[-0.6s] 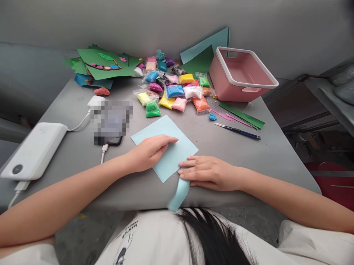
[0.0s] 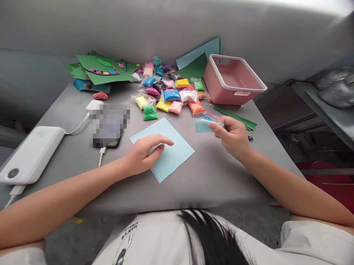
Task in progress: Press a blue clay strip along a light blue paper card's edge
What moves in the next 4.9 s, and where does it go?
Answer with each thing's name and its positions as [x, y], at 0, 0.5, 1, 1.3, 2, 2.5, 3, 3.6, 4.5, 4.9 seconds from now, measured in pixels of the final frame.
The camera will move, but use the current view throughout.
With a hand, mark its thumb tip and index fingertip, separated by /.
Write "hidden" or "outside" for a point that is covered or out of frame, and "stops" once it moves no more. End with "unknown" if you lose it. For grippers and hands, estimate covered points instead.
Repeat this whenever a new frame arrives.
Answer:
light blue paper card: [163, 147] [163, 147] [163, 147] [163, 147] [163, 147] [163, 147] [164, 151] [168, 154] [173, 159] [173, 159]
light blue paper scrap: [206, 127] [211, 52] hidden hidden hidden hidden hidden hidden [234, 123] [234, 123]
blue clay piece: [207, 119] [207, 119] [207, 119] [207, 119] [207, 119] [207, 119] [207, 119] [208, 119] [172, 156] [175, 150]
left hand: [162, 146]/[172, 148] [179, 88]/[181, 81] [161, 84]/[171, 87] [168, 82]/[174, 89] [156, 93]/[155, 92] [184, 128]/[186, 129] [169, 177]/[178, 156] [162, 160]/[166, 148] [176, 159]/[167, 142] [173, 152]/[168, 146]
right hand: [209, 124]/[221, 132] [208, 11]/[203, 50] [158, 79]/[147, 59] [166, 69]/[164, 53] [153, 88]/[152, 92] [232, 75]/[228, 104] [229, 114]/[227, 112] [207, 122]/[208, 120] [169, 155]/[165, 155] [175, 148]/[174, 150]

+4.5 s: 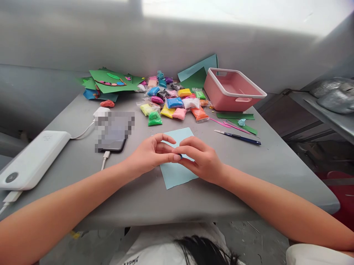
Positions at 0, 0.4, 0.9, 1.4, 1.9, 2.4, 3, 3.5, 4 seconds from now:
blue clay piece: [180, 156] [184, 149] [197, 132] [196, 138] [194, 145] [193, 144] [186, 160] [183, 158] [182, 150]
small blue clay piece: hidden hidden [166, 141] hidden hidden hidden [166, 158] [160, 155] [157, 152]
left hand: [185, 159]/[173, 145] [181, 152]/[175, 148] [175, 145]/[172, 140] [173, 138]/[172, 139] [177, 148]/[176, 148] [172, 137]/[174, 143] [188, 160]/[183, 154] [184, 163]/[180, 152] [178, 150]/[179, 142]
right hand: [176, 156]/[173, 156] [183, 148]/[181, 151] [197, 132]/[191, 132] [191, 143]/[190, 138] [189, 147]/[188, 146] [189, 147]/[185, 142] [182, 161]/[179, 159] [182, 161]/[180, 159] [194, 141]/[187, 141]

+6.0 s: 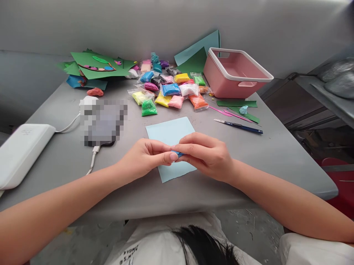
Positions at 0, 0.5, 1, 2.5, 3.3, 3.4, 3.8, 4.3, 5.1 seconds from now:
blue clay piece: [179, 154] [177, 146] [171, 143] [170, 152] [170, 150] [168, 147] [181, 150] [181, 147] [182, 148]
left hand: [183, 158]/[179, 158] [181, 149]/[179, 156] [178, 149]/[176, 150] [179, 145]/[178, 153] [177, 155]/[180, 154] [175, 151]/[178, 154] [166, 137]/[195, 157] [155, 126]/[195, 148] [182, 150]/[167, 154]
right hand: [180, 156]/[171, 154] [193, 140]/[176, 138] [178, 173]/[173, 126] [197, 142]/[196, 116] [197, 143]/[192, 123] [198, 144]/[191, 124] [176, 159]/[168, 144] [184, 151]/[181, 153] [184, 152]/[183, 143]

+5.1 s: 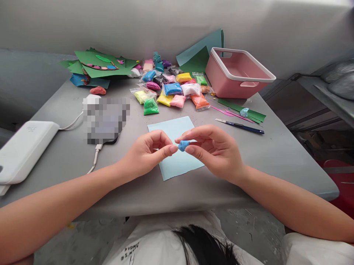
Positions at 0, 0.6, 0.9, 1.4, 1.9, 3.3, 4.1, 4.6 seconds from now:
blue clay piece: [184, 146] [194, 150] [191, 154] [190, 156] [190, 158] [229, 116] [184, 141] [179, 150]
left hand: [184, 148]/[169, 152] [188, 158]/[165, 162] [192, 162]/[167, 165] [190, 165]/[167, 166] [191, 167]/[167, 167] [172, 147]/[172, 153] [181, 151]/[177, 139] [183, 155]/[177, 150]
right hand: [186, 150]/[185, 141] [183, 158]/[183, 157] [182, 163]/[182, 161] [181, 170]/[184, 164] [181, 172]/[183, 166] [207, 112]/[211, 118] [184, 147]/[178, 132] [180, 150]/[174, 151]

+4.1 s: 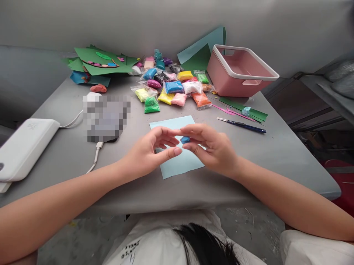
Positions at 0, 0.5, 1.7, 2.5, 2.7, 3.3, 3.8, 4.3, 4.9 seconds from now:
blue clay piece: [185, 139] [180, 148] [179, 137] [181, 151] [173, 145] [201, 140] [196, 129] [193, 135] [188, 138]
small blue clay piece: hidden hidden hidden hidden hidden [165, 138] [150, 121] [151, 129] [156, 139]
left hand: [182, 150]/[178, 137] [184, 153]/[178, 149] [179, 137]/[182, 138] [186, 148]/[183, 151] [187, 152]/[180, 150] [181, 140]/[172, 146] [165, 121]/[160, 118] [164, 131]/[166, 129] [170, 139]/[174, 138]
right hand: [185, 145]/[179, 130] [181, 148]/[175, 149] [196, 136]/[180, 127] [178, 150]/[169, 145] [179, 150]/[168, 145] [195, 139]/[188, 139] [200, 128]/[187, 127] [189, 138]/[186, 136] [185, 140]/[184, 139]

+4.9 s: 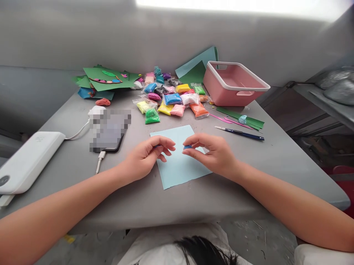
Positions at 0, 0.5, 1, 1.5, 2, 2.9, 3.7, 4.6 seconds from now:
light blue paper card: [180, 156] [180, 156] [180, 156] [180, 156] [180, 156] [181, 156] [178, 158] [173, 156]
blue clay piece: [188, 147] [183, 161] [182, 163] [182, 165] [176, 159] [217, 147] hidden [210, 144]
small blue clay piece: [157, 149] [161, 158] [161, 159] [160, 158] [159, 157] hidden hidden hidden
left hand: [170, 149]/[174, 147] [182, 166]/[178, 161] [185, 171]/[180, 168] [185, 167]/[179, 165] [183, 165]/[178, 160] [174, 178]/[177, 149] [163, 182]/[165, 147] [156, 183]/[158, 149]
right hand: [185, 149]/[184, 149] [183, 162]/[180, 162] [181, 167]/[174, 165] [179, 166]/[173, 164] [181, 163]/[176, 163] [216, 147]/[216, 148] [199, 145]/[198, 125] [195, 125]/[202, 103]

